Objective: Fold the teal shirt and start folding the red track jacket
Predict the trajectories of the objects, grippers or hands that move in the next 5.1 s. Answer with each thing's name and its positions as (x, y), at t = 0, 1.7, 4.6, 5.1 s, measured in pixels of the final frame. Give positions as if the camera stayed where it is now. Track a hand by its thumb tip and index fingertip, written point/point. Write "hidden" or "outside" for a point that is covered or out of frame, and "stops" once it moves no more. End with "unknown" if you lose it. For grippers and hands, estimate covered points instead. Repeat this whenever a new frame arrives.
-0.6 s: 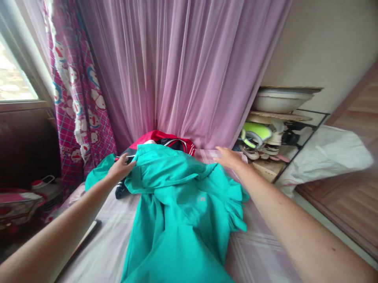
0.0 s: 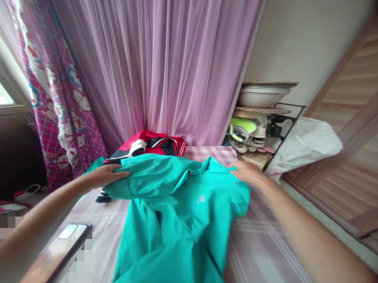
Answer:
teal long-sleeved shirt: (180, 206) (188, 200) (178, 206) (178, 205)
left hand: (130, 171)/(123, 169) (122, 217)/(114, 223) (127, 191)/(117, 181) (117, 197)/(112, 197)
right hand: (232, 172)/(227, 169) (251, 201)/(258, 216) (247, 207)/(257, 201) unknown

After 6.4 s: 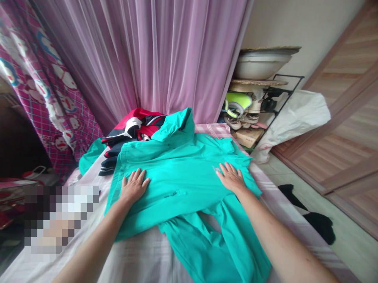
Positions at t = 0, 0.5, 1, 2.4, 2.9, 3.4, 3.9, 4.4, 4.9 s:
teal long-sleeved shirt: (180, 175) (182, 173) (181, 178) (177, 192) (179, 197) (185, 186) (177, 183) (180, 184) (180, 182)
left hand: (146, 180)/(144, 172) (175, 189)/(173, 179) (155, 195)/(157, 187) (186, 230)/(185, 232) (168, 166)/(170, 171) (169, 148)/(178, 153) (202, 221)/(202, 208) (195, 221)/(195, 224) (188, 228)/(194, 216)
right hand: (218, 171)/(220, 164) (219, 174)/(219, 166) (195, 211)/(201, 214) (266, 221)/(258, 216) (237, 238)/(237, 209) (250, 195)/(246, 197) (248, 206)/(247, 205) (263, 203)/(257, 201) (220, 180)/(227, 168)

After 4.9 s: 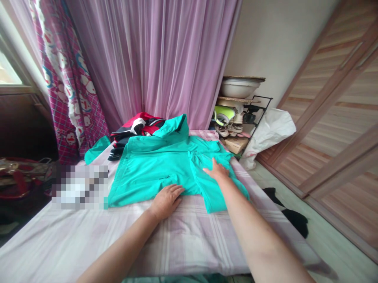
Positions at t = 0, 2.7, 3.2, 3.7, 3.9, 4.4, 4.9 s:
teal long-sleeved shirt: (174, 167) (166, 169) (167, 165) (168, 164) (169, 169) (170, 166) (169, 165)
left hand: (178, 198)/(184, 191) (132, 138)/(126, 144) (132, 129)/(131, 126) (126, 132)/(126, 130) (124, 150)/(122, 150) (121, 158)/(119, 159) (123, 162)/(118, 164)
right hand: (205, 167)/(211, 159) (193, 133)/(200, 124) (201, 112)/(199, 112) (186, 125)/(188, 118) (193, 147)/(191, 146) (204, 171)/(203, 171) (219, 164)/(225, 160)

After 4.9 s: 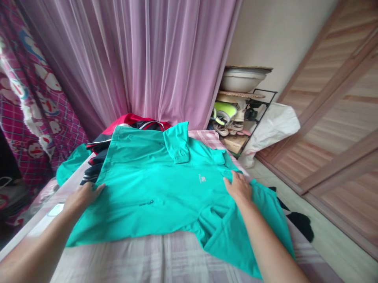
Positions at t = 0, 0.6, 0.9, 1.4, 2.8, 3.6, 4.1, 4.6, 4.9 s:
teal long-sleeved shirt: (165, 182) (172, 188) (168, 189) (173, 184) (180, 185) (170, 189) stops
left hand: (104, 184)/(98, 186) (98, 199)/(92, 191) (147, 194)/(146, 184) (147, 190)/(147, 183) (167, 196)/(167, 187) (133, 211)/(135, 200) (138, 221)/(135, 206) (107, 219)/(101, 211) (95, 210)/(88, 211)
right hand: (226, 178)/(231, 171) (231, 177)/(234, 167) (185, 181)/(186, 170) (199, 183)/(202, 174) (206, 188)/(206, 178) (182, 226)/(180, 203) (183, 223)/(181, 206) (190, 215)/(188, 204) (197, 211)/(191, 203)

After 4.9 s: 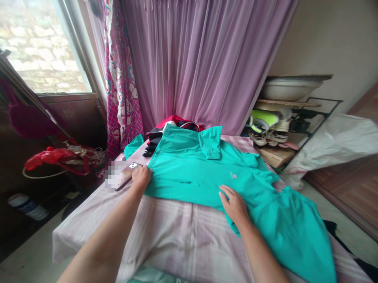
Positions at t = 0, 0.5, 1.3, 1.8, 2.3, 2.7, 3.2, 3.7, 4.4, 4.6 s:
left hand: (151, 170)/(146, 170) (147, 167)/(145, 168) (173, 185)/(173, 183) (172, 195)/(172, 181) (172, 195)/(171, 180) (170, 196)/(171, 181) (171, 196)/(171, 182) (198, 178)/(197, 171) (167, 164)/(163, 158) (167, 163)/(163, 158)
right hand: (221, 192)/(217, 187) (221, 194)/(217, 190) (219, 211)/(216, 207) (215, 198)/(213, 201) (241, 182)/(247, 179) (232, 177)/(233, 171) (222, 176)/(222, 168) (217, 182)/(217, 175) (218, 183)/(217, 176) (210, 175)/(208, 169)

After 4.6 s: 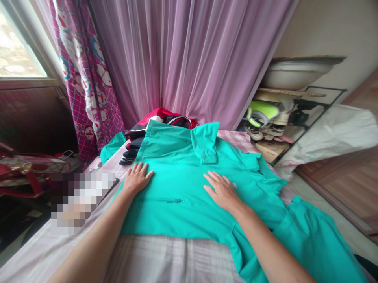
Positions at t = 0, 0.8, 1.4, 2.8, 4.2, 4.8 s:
smartphone: (86, 200) (86, 200) (86, 200) (86, 200) (92, 191) (94, 193)
left hand: (152, 171)/(147, 164) (151, 171)/(146, 163) (163, 183)/(159, 173) (124, 211)/(119, 198) (104, 195)/(92, 194) (107, 199)/(95, 193)
right hand: (206, 186)/(203, 176) (225, 179)/(226, 170) (199, 212)/(198, 192) (220, 215)/(213, 207) stops

